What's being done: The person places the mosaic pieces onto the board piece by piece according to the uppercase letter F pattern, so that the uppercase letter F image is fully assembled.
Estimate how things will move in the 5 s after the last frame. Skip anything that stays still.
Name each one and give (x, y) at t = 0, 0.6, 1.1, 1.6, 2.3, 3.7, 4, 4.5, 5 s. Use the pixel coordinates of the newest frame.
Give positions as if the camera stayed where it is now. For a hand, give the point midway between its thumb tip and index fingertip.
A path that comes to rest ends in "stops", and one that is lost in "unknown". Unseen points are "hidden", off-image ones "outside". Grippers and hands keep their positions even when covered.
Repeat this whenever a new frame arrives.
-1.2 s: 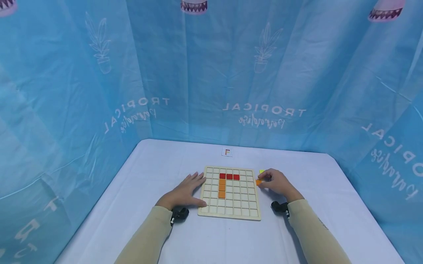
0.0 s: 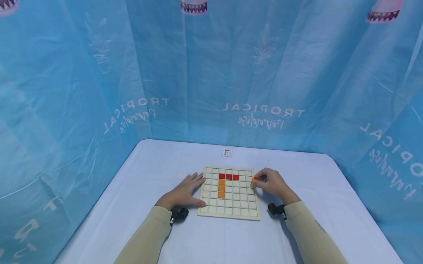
orange square mosaic tile: (254, 180) (239, 189) (226, 200) (221, 202) stops
yellow square mosaic tile: (262, 177) (262, 177) (262, 177) (262, 177) (262, 177) (262, 176) (261, 176) (253, 177) (236, 184)
right hand: (249, 180) (233, 190) (220, 200) (215, 202) (218, 198) (256, 177) (256, 177) (247, 178) (231, 185)

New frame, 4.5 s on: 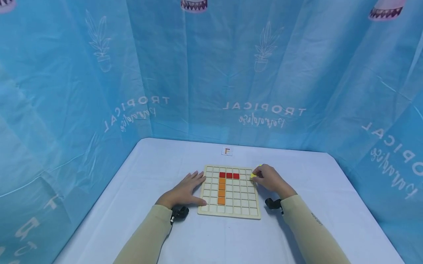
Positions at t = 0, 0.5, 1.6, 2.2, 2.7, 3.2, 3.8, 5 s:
yellow square mosaic tile: (253, 176) (236, 183) (229, 187) stops
yellow square mosaic tile: (261, 169) (261, 169) (261, 169) (261, 169) (261, 168) (260, 170) (250, 176) (237, 188)
right hand: (247, 177) (231, 184) (225, 187) (257, 169) (256, 167) (256, 170) (246, 176) (232, 187)

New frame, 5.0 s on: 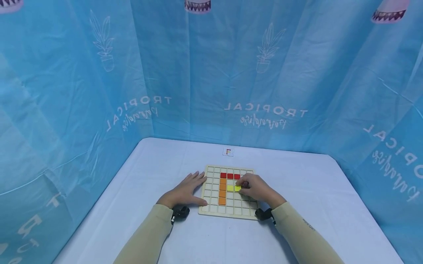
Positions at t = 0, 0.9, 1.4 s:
right hand: (233, 188) (236, 188) (252, 183)

